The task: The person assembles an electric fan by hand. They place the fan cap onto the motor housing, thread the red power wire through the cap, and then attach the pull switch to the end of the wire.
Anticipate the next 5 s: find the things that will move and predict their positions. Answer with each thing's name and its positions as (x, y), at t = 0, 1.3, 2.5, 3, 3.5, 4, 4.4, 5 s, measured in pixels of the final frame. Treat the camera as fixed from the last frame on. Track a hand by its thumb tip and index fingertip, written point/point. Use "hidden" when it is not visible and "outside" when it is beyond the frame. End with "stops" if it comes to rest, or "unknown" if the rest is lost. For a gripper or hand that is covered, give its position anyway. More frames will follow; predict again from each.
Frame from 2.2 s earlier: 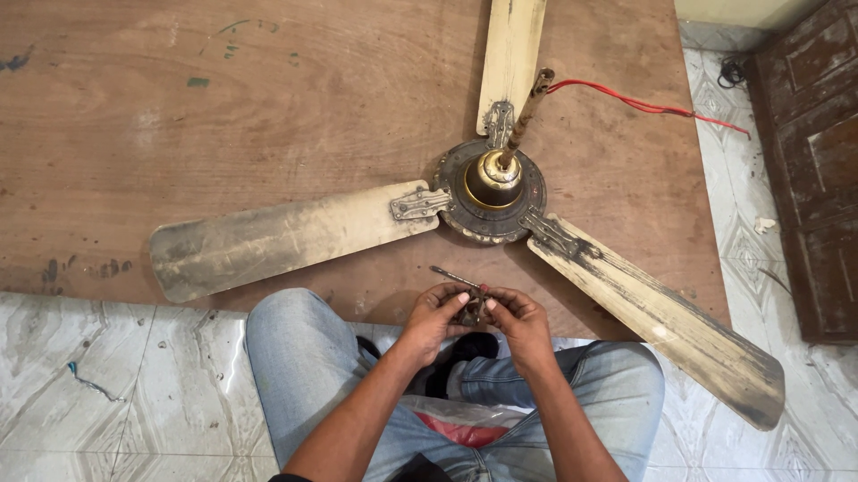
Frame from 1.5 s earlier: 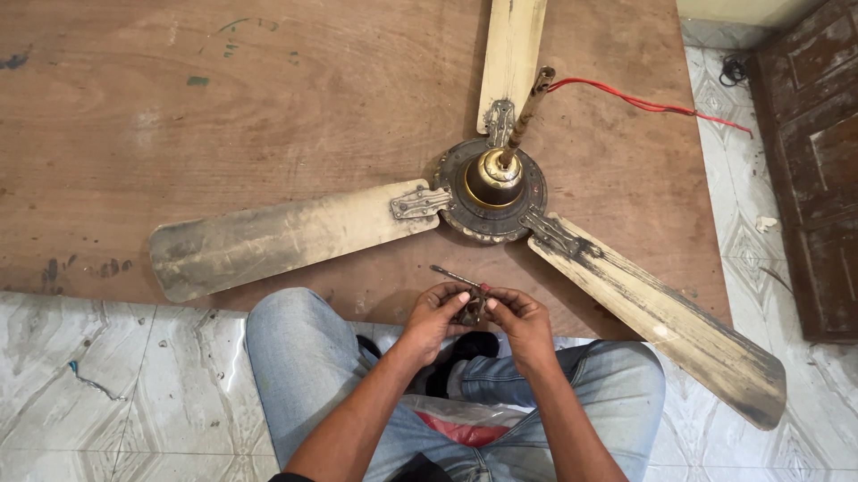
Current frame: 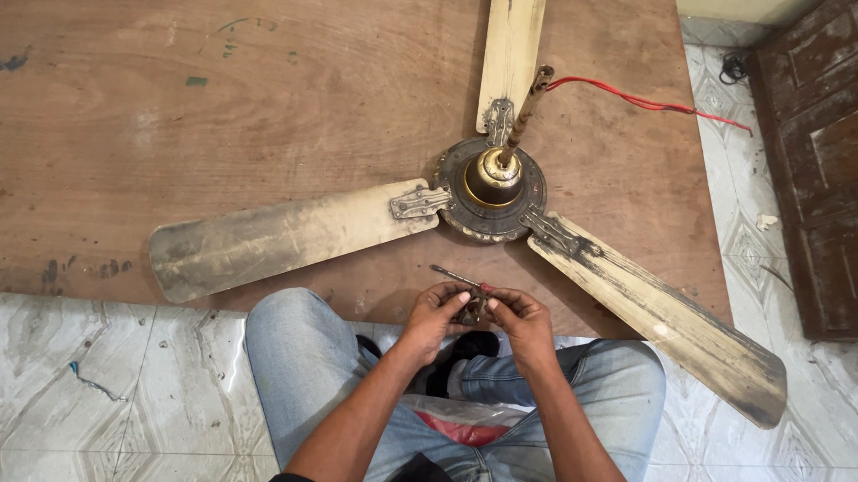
metal shackle with black rubber roller: (471, 308) (465, 308) (460, 309) (431, 286) (498, 114) hidden hidden hidden
red power wire: (645, 103) (645, 103) (645, 103) (645, 103) (635, 94) (556, 51) (525, 76) (546, 32)
left hand: (466, 294)/(469, 291) (454, 290)/(461, 290) (428, 294)/(438, 290) (420, 246)/(428, 267) (493, 123)/(497, 95) (522, 122)/(513, 118) (521, 129)/(509, 126) (522, 135)/(504, 126)
right hand: (493, 302)/(491, 293) (498, 309)/(482, 302) (467, 310)/(463, 323) (484, 242)/(483, 249) (554, 96)/(534, 108) (535, 83)/(529, 102) (512, 88)/(515, 106) (534, 80)/(525, 105)

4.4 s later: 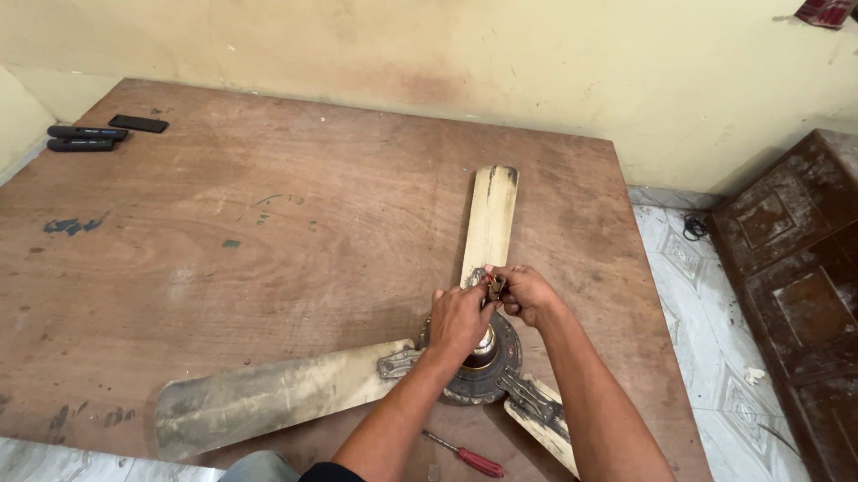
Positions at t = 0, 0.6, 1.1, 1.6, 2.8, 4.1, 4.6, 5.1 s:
metal shackle with black rubber roller: hidden hidden (467, 407) (490, 421) (506, 403) (537, 276) (520, 265) (514, 270)
red power wire: (489, 278) (502, 251) (503, 259) stops
small metal bolt: hidden hidden hidden hidden (482, 420) hidden (463, 298) (485, 286)
left hand: (496, 305)/(486, 301) (496, 310)/(482, 300) (437, 351)/(469, 368) (473, 410)/(482, 407) (494, 423)/(503, 421) (498, 309)/(490, 300) (469, 308)/(462, 289) (498, 295)/(496, 274)
right hand: (489, 266)/(492, 281) (506, 262)/(500, 281) (476, 435)/(482, 396) (492, 435)/(496, 422) (502, 417)/(502, 405) (537, 288)/(533, 284) (520, 276)/(517, 264) (514, 281)/(508, 269)

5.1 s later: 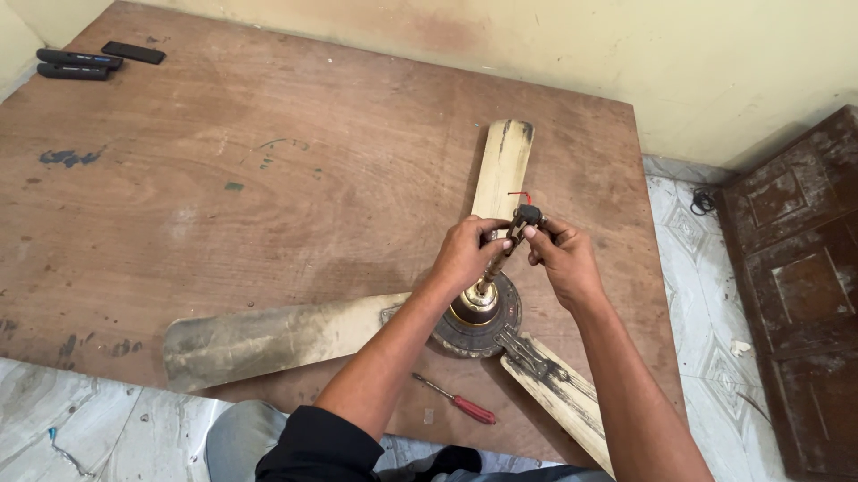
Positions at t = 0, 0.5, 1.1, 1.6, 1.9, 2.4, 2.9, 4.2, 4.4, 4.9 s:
small metal bolt: (496, 234) (496, 240) (464, 240) (485, 231) (492, 233) (496, 240) (502, 238) hidden hidden (520, 248)
left hand: (509, 243)/(508, 223) (505, 251)/(505, 235) (468, 242)/(468, 225) (487, 230)/(479, 224) (489, 229)/(484, 226) (491, 236)/(489, 233) (501, 234)/(496, 229) (515, 255)/(497, 190) (512, 249)/(518, 192) (512, 260)/(524, 215)
right hand: (526, 231)/(520, 219) (517, 239)/(513, 236) (520, 236)/(515, 229) (518, 235)/(512, 230) (518, 237)/(513, 230) (523, 237)/(519, 227) (524, 237)/(519, 233) (513, 242)/(510, 239) (513, 245)/(510, 242) (543, 265)/(537, 246)

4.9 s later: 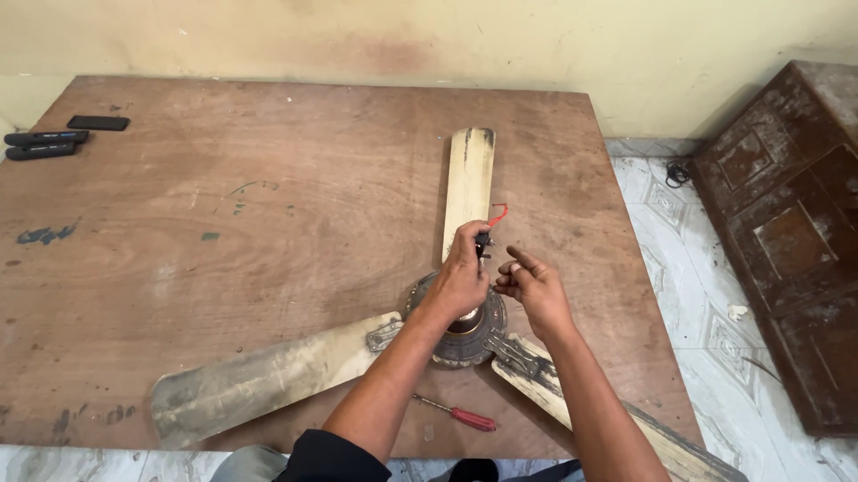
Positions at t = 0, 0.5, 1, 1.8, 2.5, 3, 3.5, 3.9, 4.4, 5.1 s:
right hand: (515, 267)/(508, 249) (496, 258)/(493, 246) (494, 258)/(489, 245) (493, 260)/(490, 248) (493, 258)/(488, 252) (493, 257)/(488, 249) (492, 253)/(488, 261) (501, 249)/(492, 258) (491, 258)/(486, 258) (492, 256)/(488, 256)

